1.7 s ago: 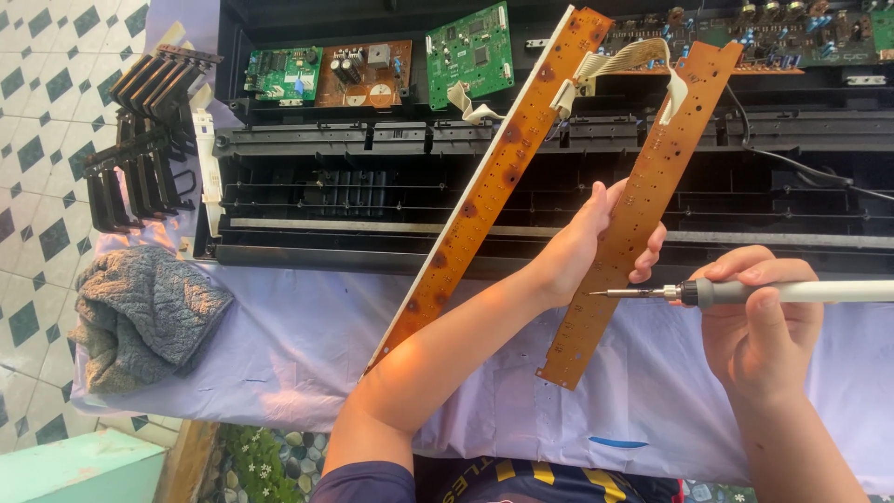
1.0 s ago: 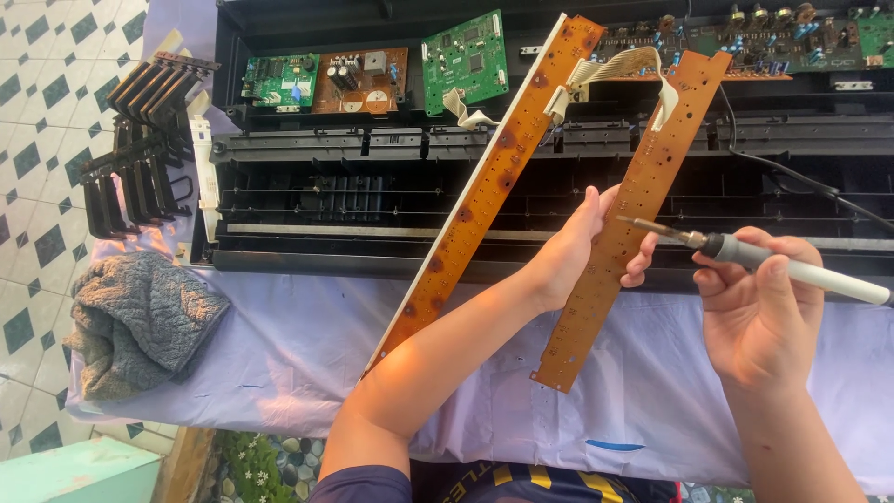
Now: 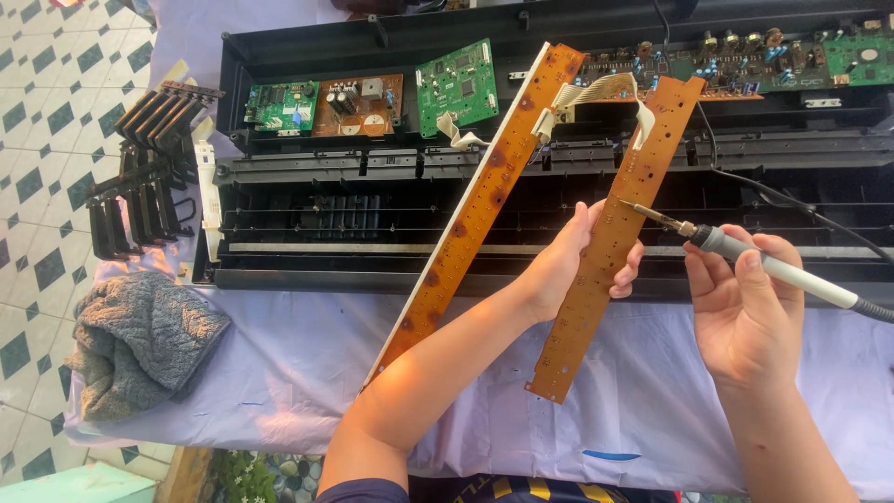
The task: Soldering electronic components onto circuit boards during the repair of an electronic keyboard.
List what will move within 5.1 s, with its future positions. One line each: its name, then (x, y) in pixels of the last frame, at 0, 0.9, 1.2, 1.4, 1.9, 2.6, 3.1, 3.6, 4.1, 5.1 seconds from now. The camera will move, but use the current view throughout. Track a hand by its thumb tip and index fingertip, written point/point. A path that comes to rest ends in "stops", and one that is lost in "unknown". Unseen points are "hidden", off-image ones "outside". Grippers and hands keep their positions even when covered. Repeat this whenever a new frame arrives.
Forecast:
long orange and green circuit board: (616, 239) (615, 241) (614, 243) (614, 245) (614, 251) (623, 244) (618, 262) (625, 280) (631, 265) (629, 259)
white and grey soldering iron: (745, 253) (745, 251) (742, 251) (747, 253) (756, 248) (761, 249) (767, 250) (810, 212) (800, 210) (778, 209)
left hand: (581, 197)/(638, 205) (585, 197)/(638, 204) (586, 198)/(635, 205) (587, 199)/(638, 204) (592, 199)/(641, 204) (609, 195)/(654, 214) (605, 211)/(650, 208) (610, 217)/(653, 214) (617, 219)/(662, 218) (621, 220)/(663, 208)
right hand: (751, 257)/(766, 244) (750, 251)/(762, 240) (748, 250)/(756, 237) (750, 253)/(763, 240) (746, 258)/(764, 236) (746, 267)/(775, 234) (760, 262)/(784, 234) (817, 212)/(822, 184) (810, 209)/(784, 188) (780, 206)/(764, 190)

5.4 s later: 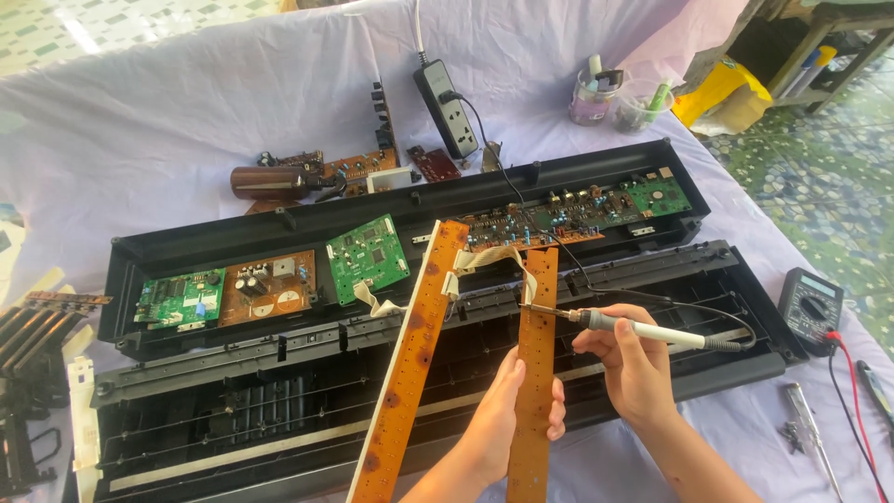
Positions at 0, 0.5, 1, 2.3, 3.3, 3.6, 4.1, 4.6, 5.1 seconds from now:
right hand: (621, 323)/(607, 313) (617, 324)/(603, 314) (620, 333)/(609, 318) (642, 324)/(622, 320) (641, 325)/(622, 323) (641, 326)/(624, 323) (636, 326)/(622, 325) (639, 326)/(627, 313) (631, 339)/(626, 320)

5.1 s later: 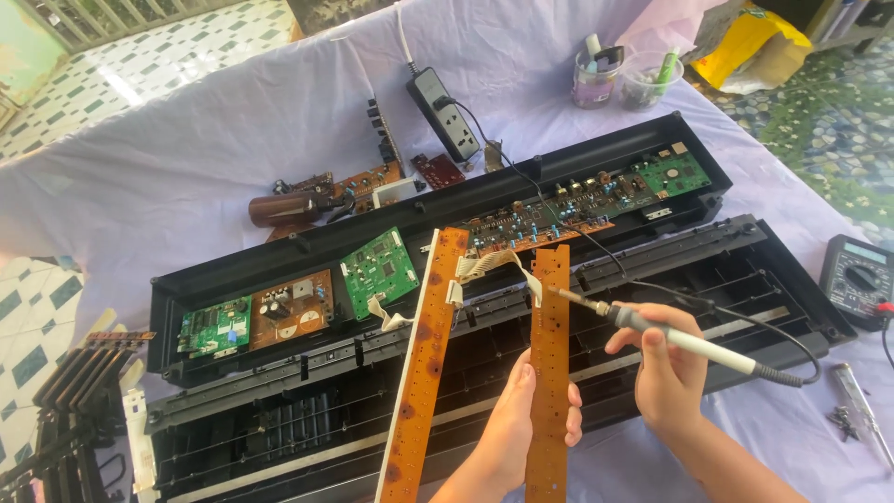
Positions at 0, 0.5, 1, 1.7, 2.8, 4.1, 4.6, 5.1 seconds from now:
white and grey soldering iron: (655, 330) (646, 334) (651, 339) (643, 342) (638, 344) (622, 374) (626, 376) (619, 379)
left hand: (524, 360)/(552, 339) (530, 364)/(559, 347) (520, 357)/(553, 348) (517, 358)/(557, 362) (519, 356)/(556, 366) (521, 359)/(552, 349) stops
right hand: (651, 334)/(644, 314) (640, 341)/(635, 318) (653, 343)/(642, 328) (650, 336)/(631, 333) (643, 336)/(627, 338) (615, 375)/(603, 374) (621, 374)/(611, 381) (615, 376)/(605, 382)

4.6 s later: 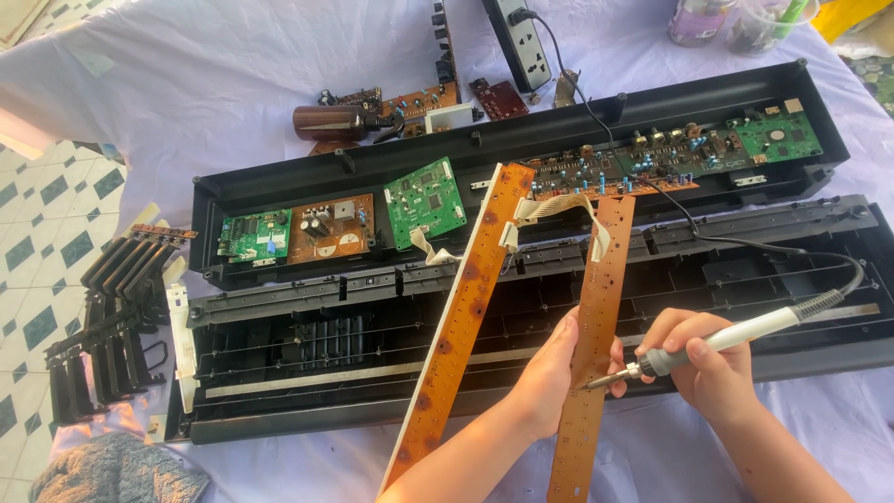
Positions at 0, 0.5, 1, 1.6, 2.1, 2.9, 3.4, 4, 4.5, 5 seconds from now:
white and grey soldering iron: (696, 349) (687, 351) (666, 380) (666, 379) (655, 405) (645, 411) (639, 424) (635, 422) (631, 425) (628, 427)
right hand: (691, 346)/(675, 351) (683, 347)/(669, 351) (642, 391)/(640, 394) (646, 385)/(638, 392) (630, 417)/(633, 421) (623, 430)/(622, 429) (615, 445)/(617, 440) (618, 446)/(616, 440) (612, 449)/(614, 442) (609, 449)/(614, 444)

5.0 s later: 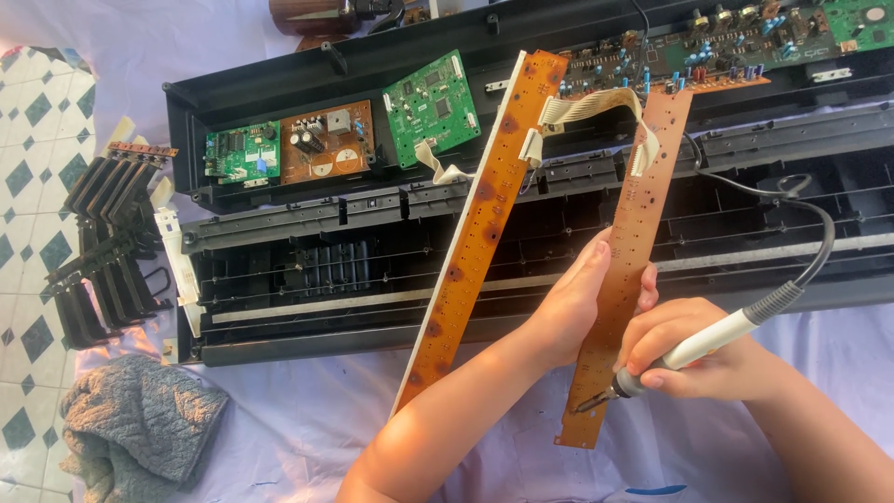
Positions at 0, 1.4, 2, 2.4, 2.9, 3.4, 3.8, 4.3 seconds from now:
long orange and green circuit board: (624, 267) (628, 277) (618, 276) (625, 276) (635, 282) (639, 287) (657, 284) (644, 284)
white and grey soldering iron: (666, 363) (697, 310) (757, 284) (856, 212) (829, 206) (822, 199) (842, 199) (832, 201)
left hand: (606, 243)/(643, 226) (619, 240)/(657, 243) (620, 252)/(662, 247) (612, 244)/(685, 239) (631, 252)/(688, 239) (649, 264)/(689, 242) (655, 280)/(677, 252) (642, 263)/(681, 255)
right hand: (642, 385)/(648, 380) (668, 321)/(642, 308) (750, 278)/(716, 270) (893, 219)/(876, 196) (815, 222)/(849, 203) (823, 208)/(848, 191) (842, 199)/(862, 186) (843, 208)/(858, 195)

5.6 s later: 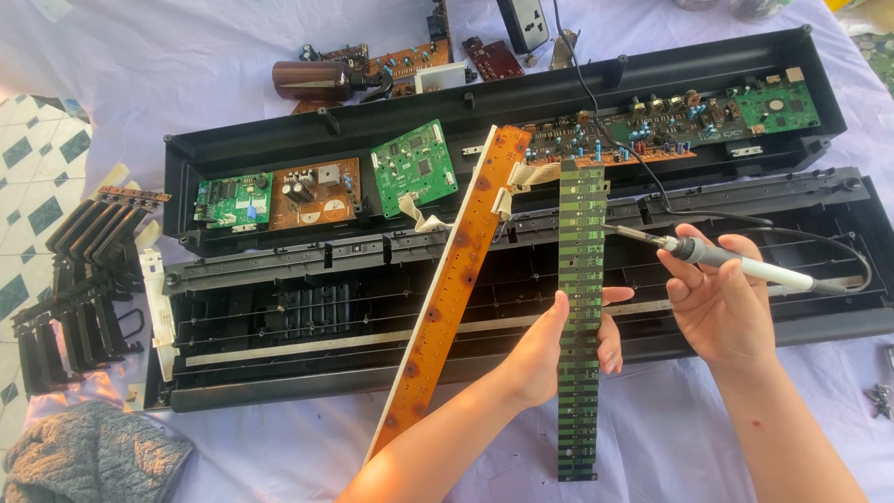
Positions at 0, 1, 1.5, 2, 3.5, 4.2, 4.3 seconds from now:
right hand: (732, 266)/(734, 240) (726, 268)/(732, 238) (715, 265)/(708, 243) (712, 262)/(721, 244) (724, 254)/(722, 251) (729, 253)/(724, 239) (729, 254)/(725, 239)

